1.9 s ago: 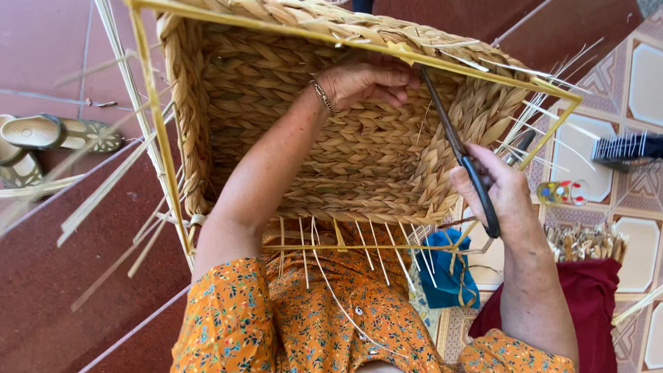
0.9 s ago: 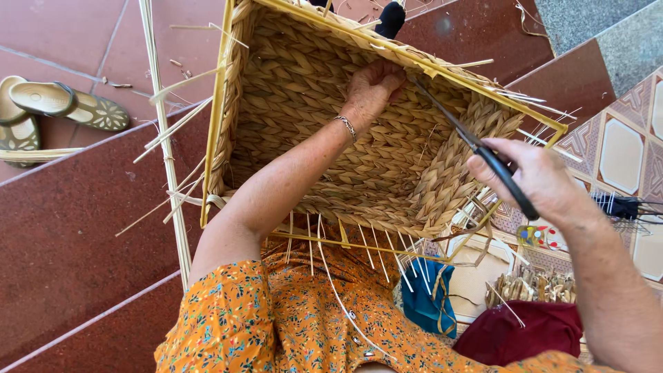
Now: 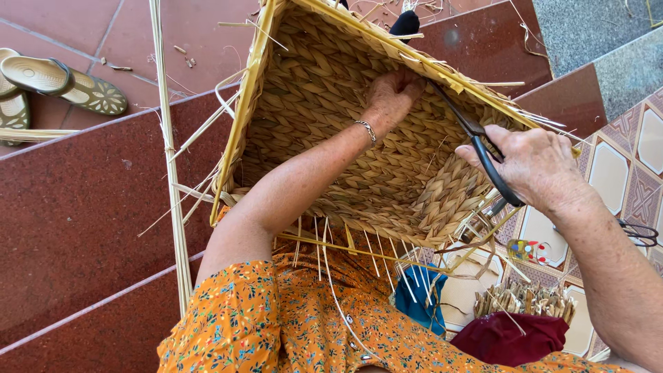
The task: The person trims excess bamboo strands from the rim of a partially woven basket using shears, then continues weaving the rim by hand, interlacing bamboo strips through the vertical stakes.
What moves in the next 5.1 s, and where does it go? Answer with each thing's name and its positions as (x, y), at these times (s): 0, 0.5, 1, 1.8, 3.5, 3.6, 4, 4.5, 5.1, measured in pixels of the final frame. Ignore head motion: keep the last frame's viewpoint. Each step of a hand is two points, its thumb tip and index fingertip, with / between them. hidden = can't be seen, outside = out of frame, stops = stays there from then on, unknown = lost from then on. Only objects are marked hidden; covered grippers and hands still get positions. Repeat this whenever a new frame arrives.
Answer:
partially woven basket: (373, 135) (383, 144) (415, 160) (398, 141) hidden (433, 134) (424, 132) (424, 139) (424, 140)
black-handled shears: (478, 135) (485, 149) (504, 174) (459, 129) (376, 151) (369, 146) (362, 145) (358, 146) (354, 149)
left hand: (424, 82)/(425, 79) (424, 105)/(427, 96) (424, 96)/(424, 99) (392, 78)/(388, 86) unknown
right hand: (463, 155)/(488, 146) (476, 173)/(492, 147) (500, 194)/(506, 167) (455, 145)/(458, 139) (388, 148)/(364, 160) (381, 142)/(356, 156) (373, 141)/(347, 153) (371, 139)/(344, 156) (366, 143)/(341, 157)

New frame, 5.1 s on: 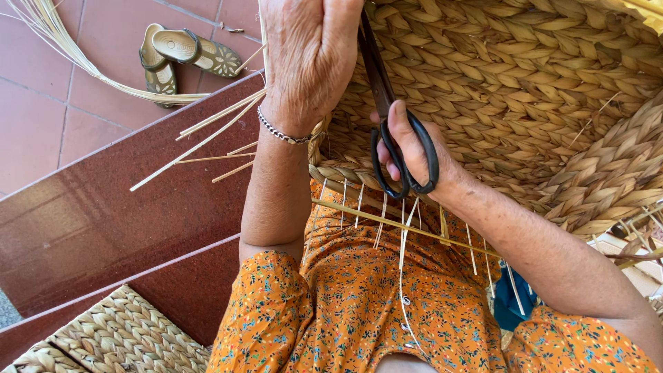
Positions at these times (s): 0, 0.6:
right hand: (400, 104)/(374, 122) (400, 115)/(367, 134)

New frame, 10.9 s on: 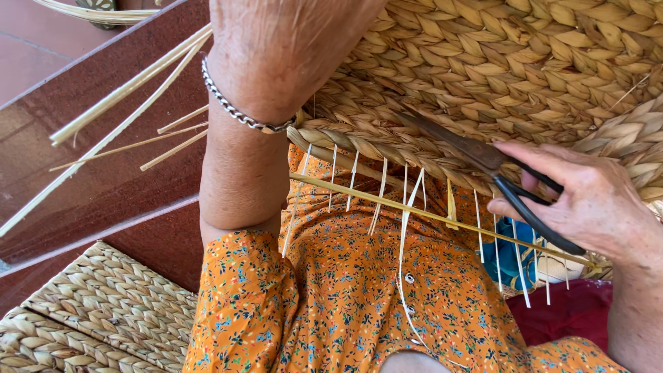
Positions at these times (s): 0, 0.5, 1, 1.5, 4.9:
black-handled shears: (491, 166) (477, 166) (478, 173) (469, 159) (434, 147)
right hand: (491, 211)/(498, 144) (474, 205)/(474, 146) (477, 208)/(481, 150) (466, 198)/(465, 134) (437, 189)/(441, 118)

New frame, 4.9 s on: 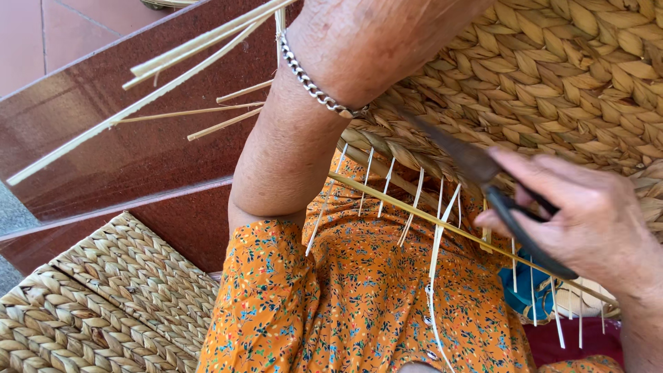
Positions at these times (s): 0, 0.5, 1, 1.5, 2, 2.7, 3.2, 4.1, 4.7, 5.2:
partially woven basket: hidden hidden hidden (543, 123) (539, 122) (534, 120) (544, 113) (560, 104) stops
black-handled shears: (485, 176) (467, 170) (460, 174) (468, 180) (474, 181) (469, 185) (464, 175) (456, 179) (459, 180) (481, 186)
right hand: (482, 218)/(495, 149) (471, 219)/(484, 152) (452, 207)/(472, 152) (460, 210)/(478, 171) (468, 219)/(485, 168) (468, 224)/(480, 167) (463, 215)/(471, 160) (450, 209)/(464, 163) (453, 212)/(469, 162) (470, 215)/(485, 165)

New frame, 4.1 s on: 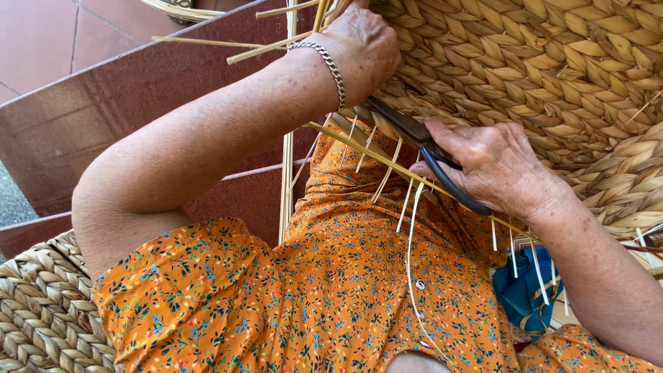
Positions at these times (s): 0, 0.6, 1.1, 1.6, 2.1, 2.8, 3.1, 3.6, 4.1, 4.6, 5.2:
partially woven basket: (523, 67) (527, 70) (526, 74) (515, 80) (509, 85) (504, 96) (503, 100) (509, 95) (503, 87) (559, 49) (586, 86)
black-handled shears: (423, 140) (424, 138) (448, 146) (439, 145) (430, 143) (426, 143) (421, 141) (425, 144) (439, 136) (466, 137) outside
left hand: (358, 77)/(360, 66) (363, 80)/(362, 68) (363, 66)/(367, 47) (346, 77)/(337, 71) (340, 77)/(333, 70) (329, 76)/(327, 70) (337, 74)/(332, 70) (346, 57)/(343, 55) (335, 78)/(328, 70) (385, 102)/(389, 94) (437, 145)/(424, 141)
right hand: (418, 171)/(431, 125) (419, 171)/(433, 120) (437, 175)/(452, 126) (435, 191)/(443, 128) (424, 185)/(435, 126) (421, 182)/(436, 125) (414, 178)/(429, 123) (416, 175)/(431, 133) (434, 174)/(456, 120) (446, 173)/(474, 136) outside

